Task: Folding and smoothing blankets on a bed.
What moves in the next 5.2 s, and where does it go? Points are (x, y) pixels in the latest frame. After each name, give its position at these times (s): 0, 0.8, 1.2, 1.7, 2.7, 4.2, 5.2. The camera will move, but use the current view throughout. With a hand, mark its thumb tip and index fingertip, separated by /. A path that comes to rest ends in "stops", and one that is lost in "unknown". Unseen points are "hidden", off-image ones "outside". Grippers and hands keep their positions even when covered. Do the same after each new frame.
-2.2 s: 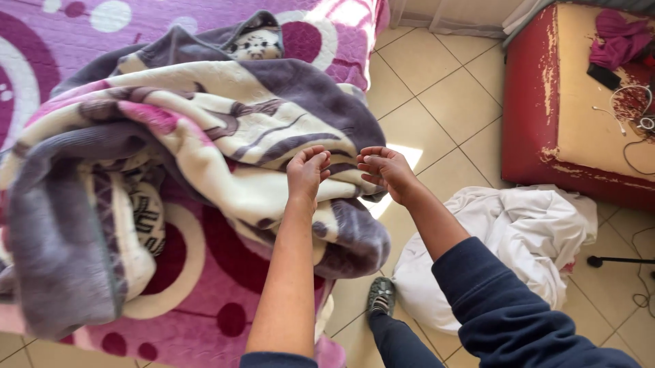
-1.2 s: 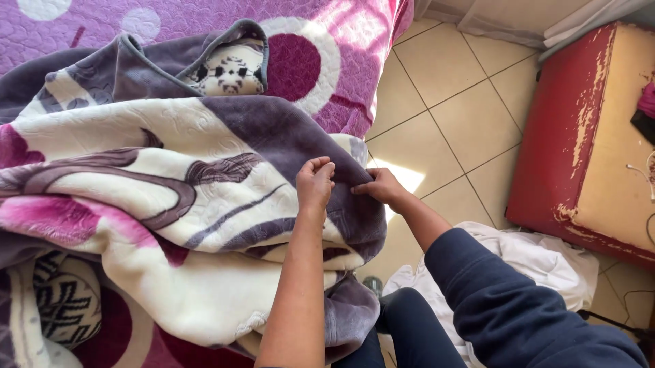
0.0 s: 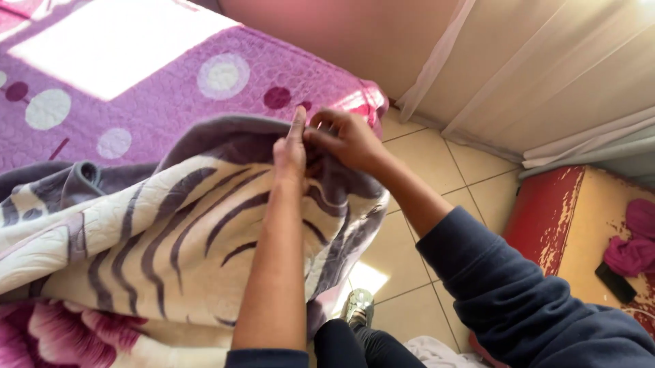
purple and cream floral blanket: (189, 250) (199, 176) (218, 171) (236, 175) (237, 187) (187, 193) (187, 193)
left hand: (299, 113)/(312, 132) outside outside outside (324, 47)/(321, 51) outside outside
right hand: (313, 128)/(319, 124) (356, 35)/(360, 42) (363, 23)/(367, 32) (381, 56)/(384, 65) (371, 60)/(368, 51) outside outside

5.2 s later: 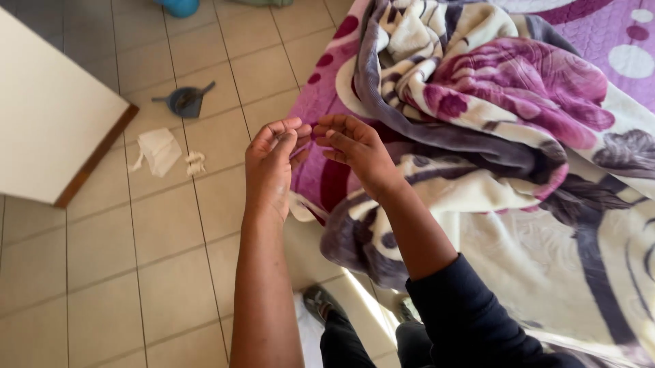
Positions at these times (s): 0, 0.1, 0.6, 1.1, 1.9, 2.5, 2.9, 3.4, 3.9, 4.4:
purple and cream floral blanket: (512, 164) (512, 164) (512, 164) (512, 164) (512, 164) (512, 164) (453, 13) outside outside outside
left hand: (292, 128)/(299, 121) (272, 109)/(282, 104) (268, 27)/(279, 27) outside outside outside outside outside outside outside
right hand: (332, 131)/(322, 121) (314, 115)/(307, 105) (300, 46)/(298, 41) outside outside outside outside outside outside outside

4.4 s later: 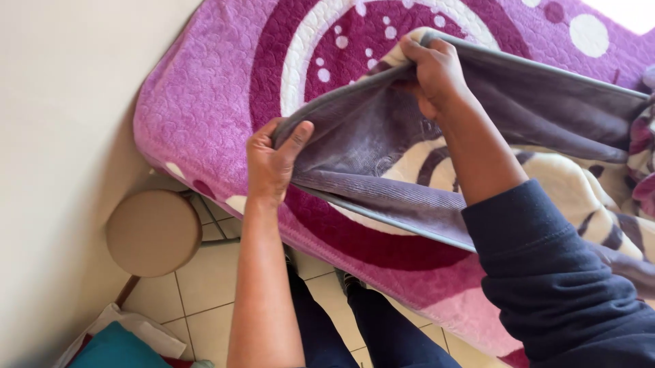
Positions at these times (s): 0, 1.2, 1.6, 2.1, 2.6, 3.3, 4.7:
purple and cream floral blanket: (501, 153) (294, 122) (348, 140) (360, 161) (343, 182) (281, 233) (294, 222)
left hand: (313, 130)/(310, 132) (100, 162)/(93, 167) (195, 191)/(179, 213) (255, 205)/(263, 206) (232, 211)/(250, 205) (161, 254)/(182, 271) (220, 289)/(227, 288)
right hand: (407, 38)/(402, 47) (161, 104)/(165, 101) (300, 168)/(300, 162) (368, 225)/(367, 220) (441, 251)/(427, 238) outside (293, 335)/(297, 328)

